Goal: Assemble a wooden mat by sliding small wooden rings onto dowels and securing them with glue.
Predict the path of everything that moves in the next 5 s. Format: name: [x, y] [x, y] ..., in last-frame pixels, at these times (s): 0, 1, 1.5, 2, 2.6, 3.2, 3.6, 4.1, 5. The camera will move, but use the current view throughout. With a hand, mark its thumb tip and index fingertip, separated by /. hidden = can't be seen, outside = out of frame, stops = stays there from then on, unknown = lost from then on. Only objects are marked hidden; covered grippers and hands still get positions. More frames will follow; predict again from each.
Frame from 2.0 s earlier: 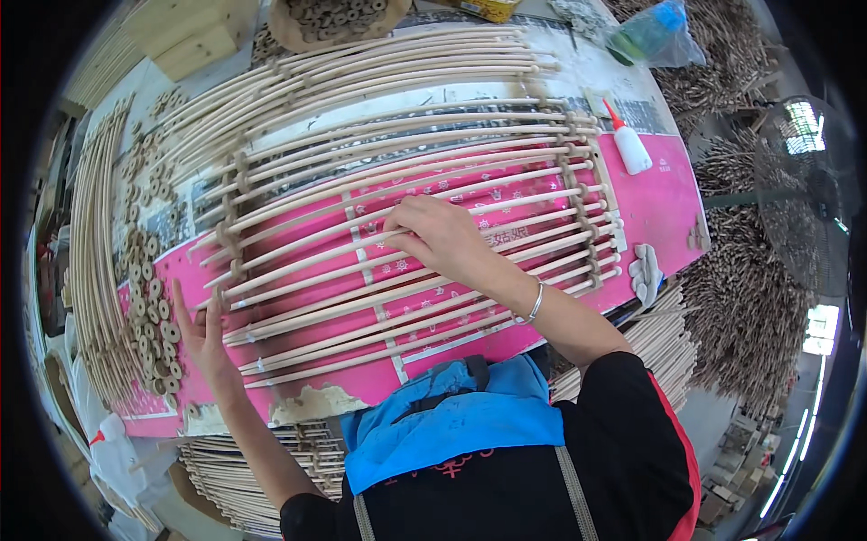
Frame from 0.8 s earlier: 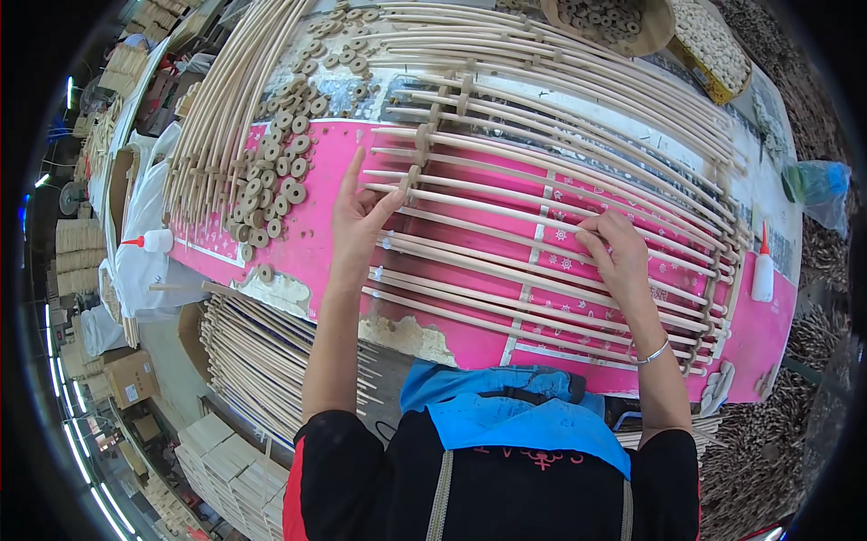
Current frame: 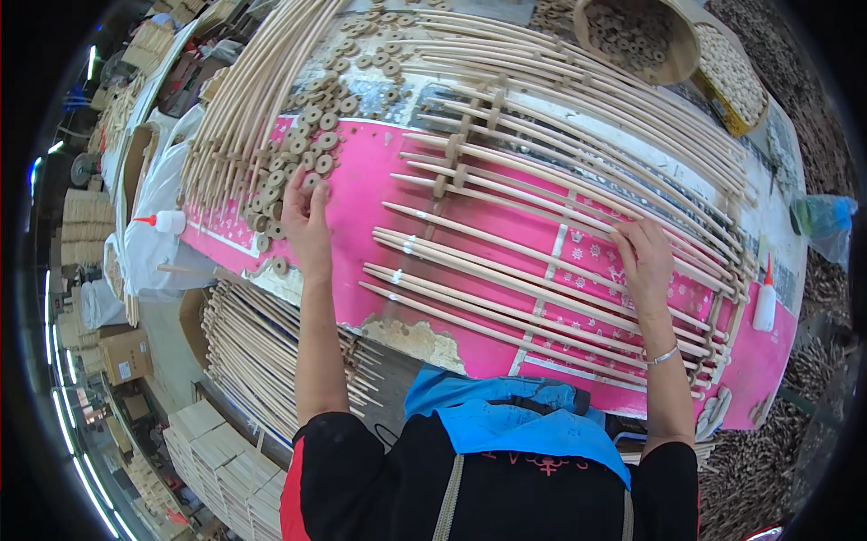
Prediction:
small brown wooden ring: [310, 183] [366, 196] [381, 202] [406, 205] [430, 206] [431, 213] stops
small brown wooden ring: hidden hidden hidden hidden hidden hidden hidden [305, 199] [358, 218]
left hand: [320, 186]/[304, 166] [362, 200]/[365, 186] [376, 202]/[373, 179] [398, 206]/[357, 160] [409, 214]/[396, 175] [421, 226]/[427, 200] [378, 206]/[380, 182] [312, 208]/[299, 189] [352, 223]/[360, 216]
right hand: [615, 236]/[621, 230] [589, 277]/[595, 268] [589, 276]/[592, 266] [580, 270]/[591, 259] [593, 259]/[599, 256] [592, 259]/[599, 255] [591, 265]/[599, 254] [572, 308]/[581, 293] [583, 301]/[590, 293]

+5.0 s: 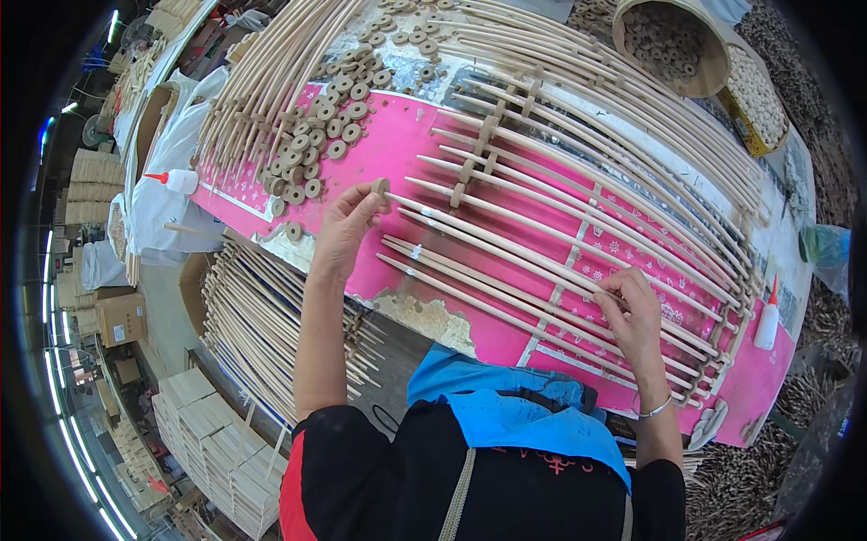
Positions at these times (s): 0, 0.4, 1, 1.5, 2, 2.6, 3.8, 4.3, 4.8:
long pale wooden dowel: [569, 275] [568, 272] [574, 258] [578, 243] [572, 236] [588, 234] [593, 220] [595, 213] [595, 213]
small brown wooden ring: [381, 189] [385, 194] [436, 194] [423, 172] [418, 167] [450, 173] [466, 171] stops
left hand: [375, 194]/[383, 189] [380, 202]/[388, 191] [433, 201]/[435, 192] [408, 173]/[414, 167] [393, 169]/[400, 170] [436, 190]/[449, 153] [420, 171]/[411, 129] [407, 174]/[399, 143] [390, 177]/[384, 150]
right hand: [598, 295]/[606, 289] [605, 295]/[611, 288] [609, 285]/[617, 274] [597, 251]/[605, 247] [592, 244]/[597, 240] [606, 246]/[610, 241] [621, 237]/[627, 228] [622, 227]/[627, 219] [618, 228]/[624, 219]

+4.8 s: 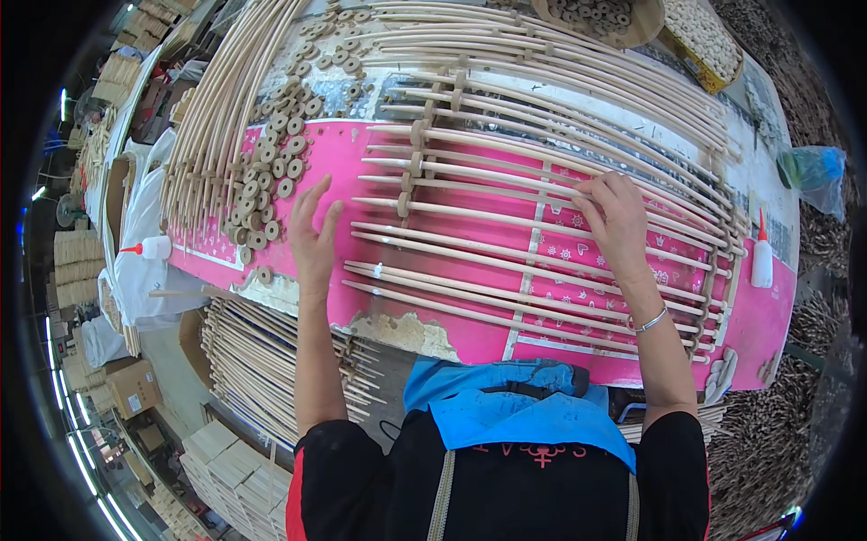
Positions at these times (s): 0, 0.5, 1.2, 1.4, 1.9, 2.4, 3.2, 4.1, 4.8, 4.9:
long pale wooden dowel: [539, 260] [539, 260] [537, 248] [536, 244] [537, 245] [534, 250] [526, 249] [541, 246] stops
small brown wooden ring: hidden hidden [296, 188] [332, 209] [337, 213] [347, 213] [349, 222] [392, 218] [397, 224] [396, 226]
left hand: [340, 203]/[329, 178] [292, 227]/[281, 207] [303, 192]/[302, 181] [323, 212]/[328, 198] [320, 216]/[337, 207] [330, 215]/[343, 209] [343, 224]/[354, 216] [386, 237]/[389, 197] [398, 241]/[400, 214] [396, 242]/[399, 214]
right hand: [579, 200]/[583, 190] [574, 249]/[579, 239] [570, 262]/[574, 254] [571, 260]/[575, 252] [573, 259]/[577, 251] [569, 264]/[574, 256] [544, 261]/[551, 248] [568, 255]/[573, 250] stops

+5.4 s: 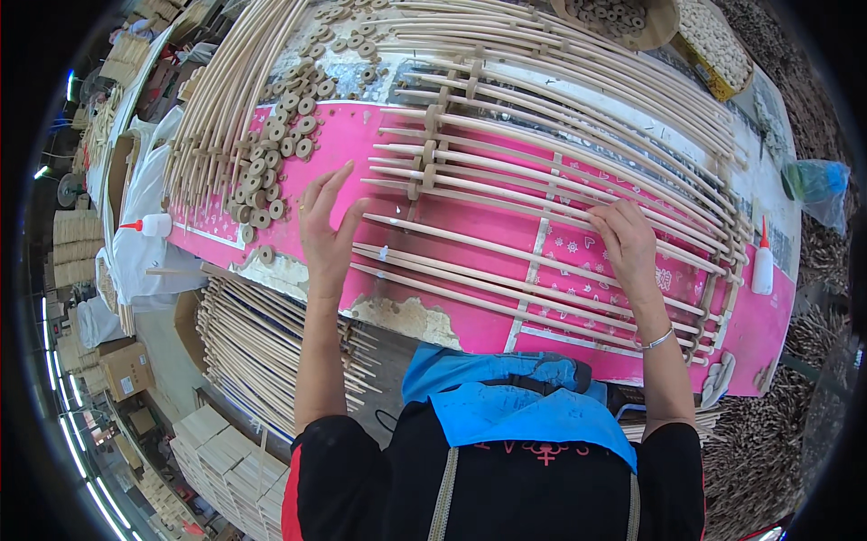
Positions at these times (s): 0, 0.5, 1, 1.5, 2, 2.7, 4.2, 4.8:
long pale wooden dowel: [542, 260] [542, 260] [542, 259] [535, 239] [538, 242] [552, 236] stops
small brown wooden ring: hidden hidden [301, 147] [344, 184] [373, 199] [381, 199] [409, 215] [409, 215]
left hand: [367, 201]/[350, 165] [315, 205]/[304, 182] [310, 155]/[299, 146] [334, 186]/[340, 173] [365, 196]/[337, 169] [380, 207]/[351, 165] [277, 216]/[267, 196] [275, 229]/[266, 213]
right hand: [594, 219]/[596, 214] [593, 246]/[599, 233] [575, 271]/[579, 262] [578, 263]/[581, 252] [575, 259]/[580, 248] [570, 247]/[577, 241] [568, 293]/[573, 283] [566, 295]/[571, 290]

